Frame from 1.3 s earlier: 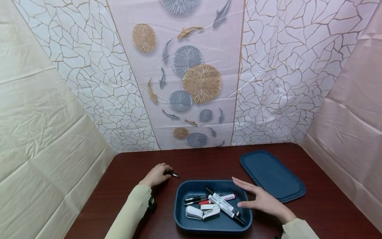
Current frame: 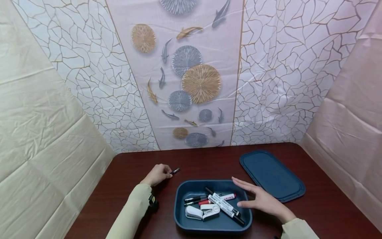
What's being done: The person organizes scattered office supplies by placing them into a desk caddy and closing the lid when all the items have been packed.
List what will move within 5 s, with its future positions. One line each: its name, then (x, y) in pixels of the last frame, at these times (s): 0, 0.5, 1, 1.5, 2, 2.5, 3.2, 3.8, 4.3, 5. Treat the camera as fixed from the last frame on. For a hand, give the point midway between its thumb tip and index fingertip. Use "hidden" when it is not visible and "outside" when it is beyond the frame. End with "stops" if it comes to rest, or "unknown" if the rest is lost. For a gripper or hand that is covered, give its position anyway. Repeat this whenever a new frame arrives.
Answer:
clear pen with black grip: (167, 175) (167, 175) (165, 167) (163, 156) (161, 151) (160, 147) (162, 140) (169, 140) (179, 144) (190, 153)
left hand: (176, 174) (175, 173) (174, 164) (171, 156) (168, 148) (168, 141) (170, 134) (177, 134) (186, 139) (198, 149)

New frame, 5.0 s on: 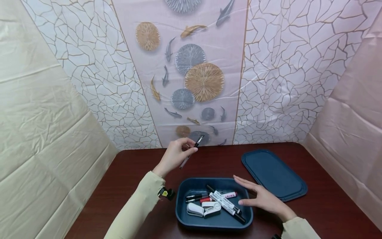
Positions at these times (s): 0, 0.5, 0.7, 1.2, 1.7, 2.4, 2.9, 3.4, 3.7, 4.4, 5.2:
clear pen with black grip: (192, 151) (198, 163) (200, 167) (204, 179) (206, 187) (208, 192) (208, 196) (209, 201) stops
left hand: (200, 147) (207, 158) (209, 163) (213, 176) (215, 183) (217, 191) (218, 196) (218, 201) (218, 203) (218, 201) (223, 182)

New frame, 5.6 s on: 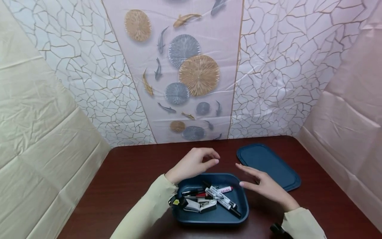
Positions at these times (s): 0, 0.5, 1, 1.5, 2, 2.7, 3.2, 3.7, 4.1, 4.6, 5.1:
left hand: (222, 160) (229, 134) (234, 127) (242, 132) (247, 145) (252, 154) (251, 157) (250, 158) (250, 159) (249, 158) (248, 152)
right hand: (241, 171) (266, 148) (287, 134) (292, 136) (291, 140) (290, 149) (287, 157) (285, 159) (285, 161) (285, 163) (288, 155)

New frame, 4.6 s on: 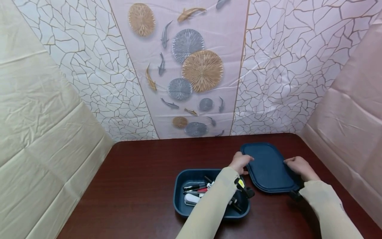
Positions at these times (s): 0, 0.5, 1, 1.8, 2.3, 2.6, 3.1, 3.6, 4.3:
dark blue plastic lid: (270, 167) (270, 160) (267, 142) (265, 126) (254, 126) (247, 130) (241, 135) (237, 139) (233, 142)
left hand: (251, 155) (250, 149) (247, 131) (242, 113) (231, 114) (225, 118) (218, 124) (213, 130) (209, 135)
right hand: (287, 160) (291, 153) (291, 135) (291, 121) (282, 123) (275, 127) (268, 133) (263, 138) (258, 141)

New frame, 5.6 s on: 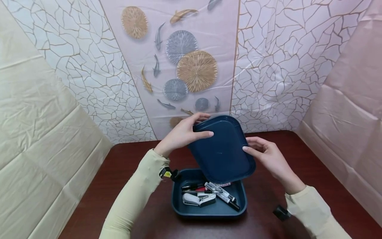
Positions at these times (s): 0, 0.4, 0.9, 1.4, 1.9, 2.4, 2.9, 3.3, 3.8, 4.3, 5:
dark blue plastic lid: (221, 150) (218, 153) (219, 149) (219, 142) (218, 138) (216, 136) (215, 139) (216, 155) (218, 167) (220, 172) (218, 166)
left hand: (215, 123) (218, 135) (216, 137) (211, 132) (205, 131) (199, 133) (194, 142) (196, 154) (201, 173) (205, 181) (199, 171)
right hand: (245, 143) (243, 144) (243, 143) (247, 143) (248, 144) (249, 146) (251, 146) (246, 152) (240, 155) (242, 153) (245, 147)

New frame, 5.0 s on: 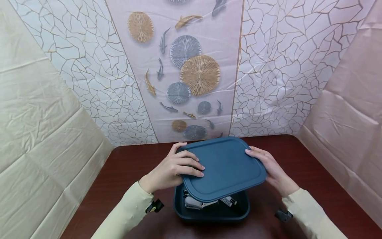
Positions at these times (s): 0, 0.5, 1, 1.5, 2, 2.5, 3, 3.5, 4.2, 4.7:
dark blue plastic lid: (221, 168) (222, 160) (220, 158) (216, 164) (214, 170) (213, 178) (211, 186) (210, 191) (209, 194) (210, 194)
left hand: (202, 173) (190, 155) (178, 141) (182, 146) (180, 150) (178, 156) (179, 163) (181, 167) (183, 170) (185, 171)
right hand: (248, 150) (253, 145) (254, 145) (250, 149) (251, 145) (253, 150) (251, 160) (247, 165) (242, 168) (241, 168)

